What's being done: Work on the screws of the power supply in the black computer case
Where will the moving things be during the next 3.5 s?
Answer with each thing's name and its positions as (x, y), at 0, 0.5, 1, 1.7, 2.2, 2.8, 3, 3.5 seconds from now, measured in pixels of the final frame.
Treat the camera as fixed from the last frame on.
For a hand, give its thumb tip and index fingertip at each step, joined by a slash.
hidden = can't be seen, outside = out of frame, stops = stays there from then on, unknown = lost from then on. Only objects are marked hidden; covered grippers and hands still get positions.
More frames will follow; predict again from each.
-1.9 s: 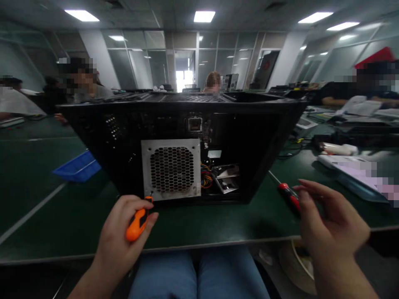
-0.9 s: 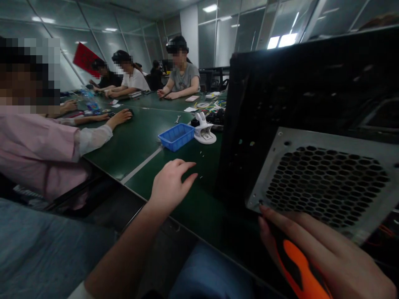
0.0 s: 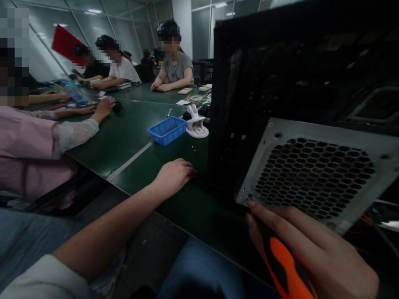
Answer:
orange and black screwdriver: (281, 259) (281, 264) (274, 248) (269, 243) (266, 241) (267, 239) (270, 237) hidden
left hand: (193, 174)/(196, 176) (220, 206)/(224, 205) (246, 200)/(252, 201) (248, 195)/(245, 200) (249, 198)/(246, 201) (249, 200)/(246, 200) (248, 202)/(247, 199) (257, 202)/(245, 202)
right hand: (258, 223)/(248, 206) (262, 227)/(257, 211) (300, 239)/(258, 221) unknown

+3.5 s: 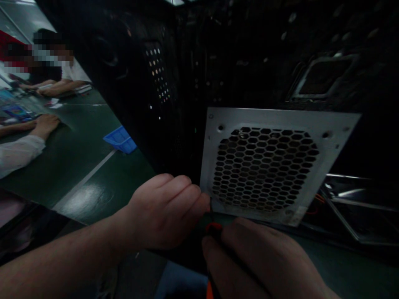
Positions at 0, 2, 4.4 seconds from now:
left hand: (207, 207)/(199, 207) (201, 203)/(207, 199) (202, 198)/(204, 198)

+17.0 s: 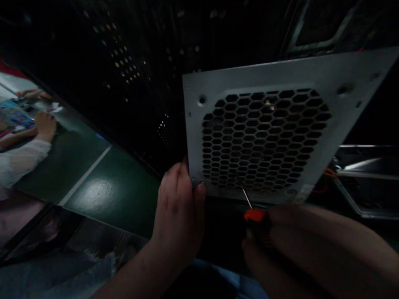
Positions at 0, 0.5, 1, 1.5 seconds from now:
left hand: (198, 183)/(196, 166) (201, 185)/(203, 168) (198, 186)/(187, 165) (197, 188)/(199, 183)
right hand: (279, 250)/(249, 253) (288, 240)/(253, 243) (276, 245)/(258, 257) (278, 234)/(262, 250)

